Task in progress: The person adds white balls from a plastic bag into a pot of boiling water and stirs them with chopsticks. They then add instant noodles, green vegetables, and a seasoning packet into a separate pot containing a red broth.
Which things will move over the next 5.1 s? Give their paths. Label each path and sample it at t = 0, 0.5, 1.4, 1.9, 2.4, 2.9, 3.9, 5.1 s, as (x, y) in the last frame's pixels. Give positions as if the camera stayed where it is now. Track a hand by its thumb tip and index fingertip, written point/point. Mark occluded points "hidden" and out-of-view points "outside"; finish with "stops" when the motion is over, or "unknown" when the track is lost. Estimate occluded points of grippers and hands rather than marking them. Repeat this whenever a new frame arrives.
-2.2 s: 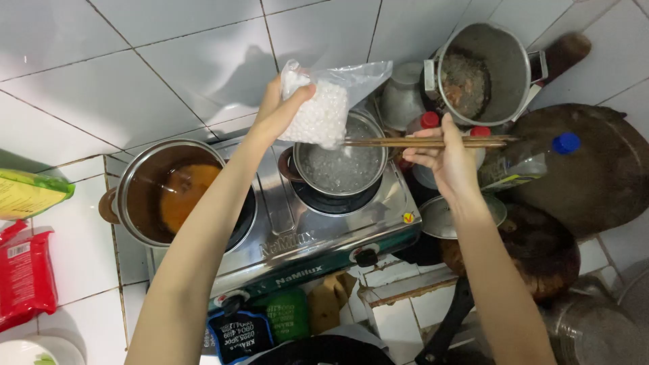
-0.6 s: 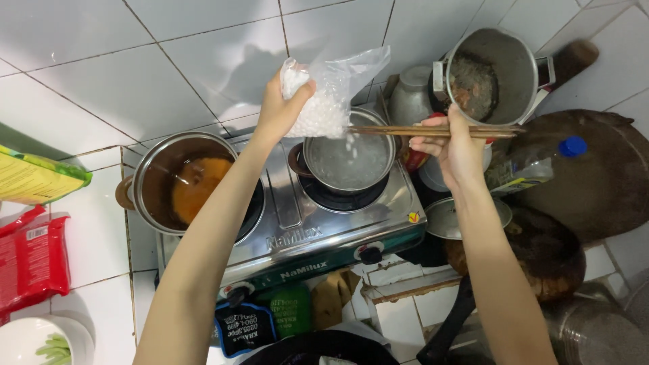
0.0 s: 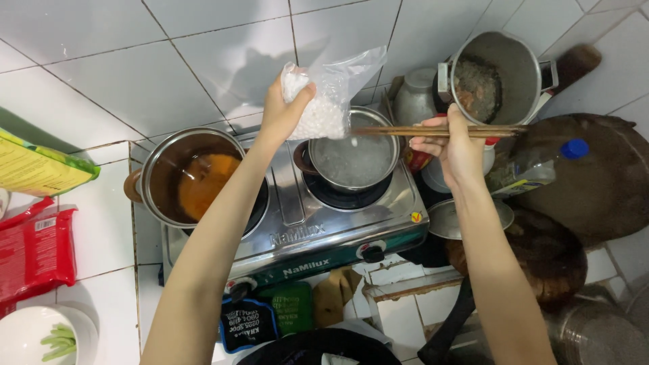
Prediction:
clear plastic bag of white balls: (326, 96) (323, 98) (318, 96) (314, 90) (306, 93) (313, 124) (308, 116) (311, 119)
pair of wooden chopsticks: (436, 131) (432, 131) (434, 133) (445, 124) (449, 127) (445, 129) (420, 120) (417, 125)
left hand: (312, 87)/(307, 73) (309, 85)/(299, 71) (309, 84)/(294, 68) (300, 80)/(283, 59) (283, 82)/(230, 39) (300, 117)/(230, 98) (290, 104)/(235, 78) (295, 111)/(248, 85)
right hand: (457, 106)/(429, 124) (451, 106)/(425, 123) (455, 107)/(428, 124) (465, 95)/(431, 115) (469, 96)/(434, 116) (463, 99)/(433, 122) (420, 92)/(401, 115) (405, 103)/(394, 120)

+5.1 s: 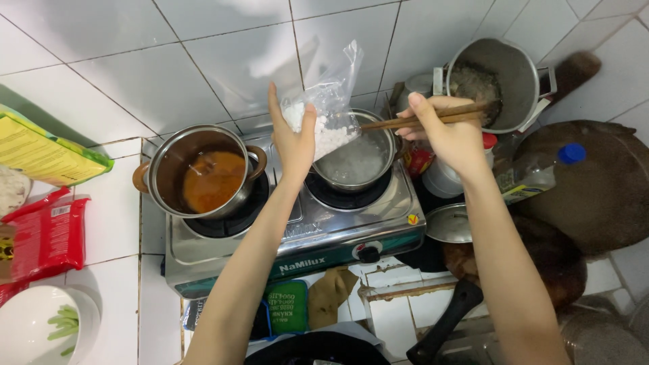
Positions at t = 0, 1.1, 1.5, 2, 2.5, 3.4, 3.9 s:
clear plastic bag of white balls: (327, 115) (273, 123) (271, 118) (269, 125) (276, 124) (331, 127) (327, 128)
pair of wooden chopsticks: (426, 119) (457, 112) (453, 120) (447, 125) (480, 113) (419, 135) (433, 136)
left hand: (311, 107)/(269, 82) (233, 133)/(252, 104) (214, 156)/(235, 113) (221, 149)/(246, 116) (238, 135)/(245, 123) (323, 126)/(306, 113) (318, 125)/(300, 114)
right hand: (415, 98)/(405, 115) (450, 81)/(433, 106) (443, 90)/(431, 114) (450, 84)/(423, 116) (547, 87)/(488, 119) (424, 104)/(407, 127) (435, 108)/(416, 132)

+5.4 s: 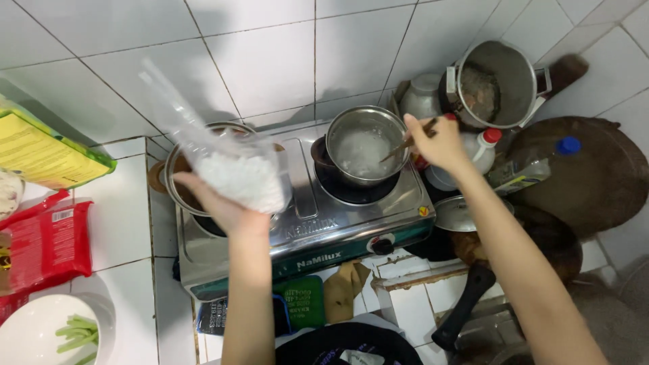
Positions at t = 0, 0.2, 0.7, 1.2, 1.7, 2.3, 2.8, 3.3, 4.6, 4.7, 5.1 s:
clear plastic bag of white balls: (229, 166) (207, 188) (209, 194) (229, 188) (262, 191) (314, 210) (291, 219) (280, 224) (30, 199) (36, 193) (34, 186)
pair of wooden chopsticks: (412, 141) (402, 153) (359, 147) (393, 144) (359, 146) (390, 162) (357, 140) (382, 163) (357, 155) (359, 154) (387, 153)
left hand: (173, 182)/(198, 136) (148, 205)/(183, 156) (156, 213)/(191, 168) (193, 199)/(219, 161) (228, 193)/(251, 169) (280, 213)/(313, 208) (271, 227)/(304, 218) (221, 250)/(285, 221) (44, 217)/(30, 207) (48, 211)/(36, 199) (36, 193)/(20, 180)
right hand: (408, 118)/(408, 136) (400, 128)/(398, 145) (352, 136)/(358, 145) (387, 125)/(393, 136) (358, 131)/(361, 142) (386, 142)/(389, 152) (348, 131)/(356, 134) (375, 143)/(383, 153) (362, 135)/(363, 150) (368, 134)/(367, 149) (399, 136)/(398, 149)

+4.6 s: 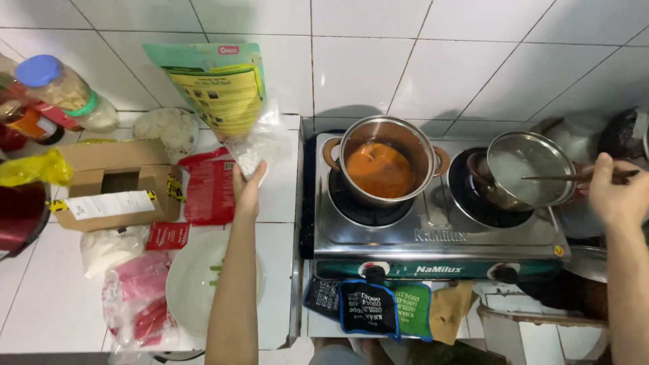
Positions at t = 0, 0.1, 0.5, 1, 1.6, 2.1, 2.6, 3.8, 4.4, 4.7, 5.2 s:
clear plastic bag of white balls: (259, 145) (260, 142) (244, 135) (241, 138) (251, 142) stops
pair of wooden chopsticks: (578, 178) (578, 177) (591, 184) (586, 186) (577, 179) (567, 170) (599, 160) (610, 198) (584, 151) (617, 176) (595, 183)
left hand: (263, 163)/(248, 152) (263, 159)/(251, 147) (242, 142)/(232, 128) (232, 145)/(217, 134) (234, 141)/(206, 120) (388, 166)/(375, 142) (545, 208)/(549, 188) (522, 246)/(521, 247) (512, 250)/(510, 250) (521, 250)/(518, 250) (527, 250)/(526, 250)
right hand: (599, 160)/(585, 175) (605, 159)/(589, 175) (621, 170)/(604, 183) (620, 173)/(601, 187) (600, 156)/(583, 177) (574, 150)/(565, 158) (602, 142)/(592, 157) (628, 169)/(607, 191) (600, 125)/(583, 145) (640, 148)/(615, 173) (604, 161)/(588, 178)

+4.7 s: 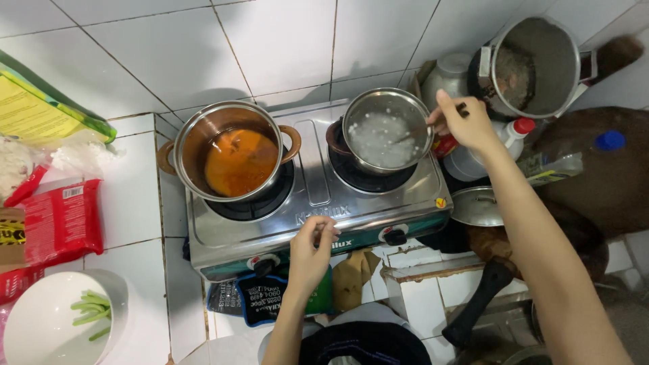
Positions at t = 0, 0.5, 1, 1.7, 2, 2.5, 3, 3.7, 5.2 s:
pair of wooden chopsticks: (430, 124) (402, 138) (421, 115) (389, 122) (416, 114) (408, 137) (418, 112) (398, 130) (414, 106)
right hand: (440, 92)/(431, 120) (403, 114)/(399, 133) (435, 74)/(426, 105) (388, 101)/(391, 117) (419, 84)/(419, 105) (412, 108)/(408, 131) (426, 80)/(421, 103) (408, 100)/(402, 123) (415, 78)/(414, 102)

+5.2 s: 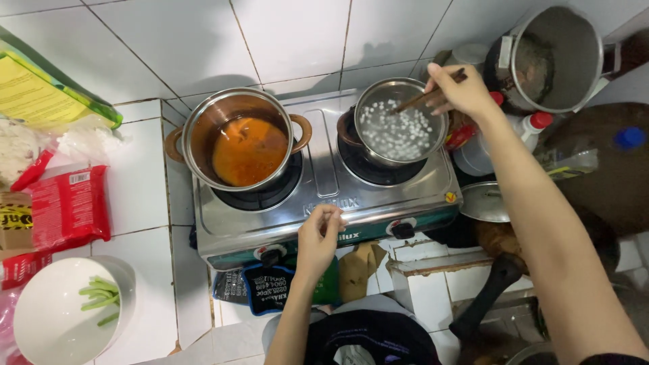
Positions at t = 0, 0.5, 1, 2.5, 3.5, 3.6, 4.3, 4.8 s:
pair of wooden chopsticks: (428, 94) (445, 135) (415, 104) (446, 107) (435, 100) (444, 110) (415, 104) (442, 130)
left hand: (338, 214)/(340, 213) (353, 211)/(354, 210) (340, 211)/(343, 211) (333, 207)/(337, 207) (335, 210)/(338, 209) (337, 210)/(339, 209) (330, 209)/(332, 209) (330, 204)/(332, 204)
right hand: (431, 65)/(428, 90) (449, 119)/(443, 133) (421, 74)/(415, 97) (458, 75)/(452, 103) (443, 65)/(439, 92) (450, 79)/(446, 105) (424, 67)/(419, 95) (449, 100)/(443, 126)

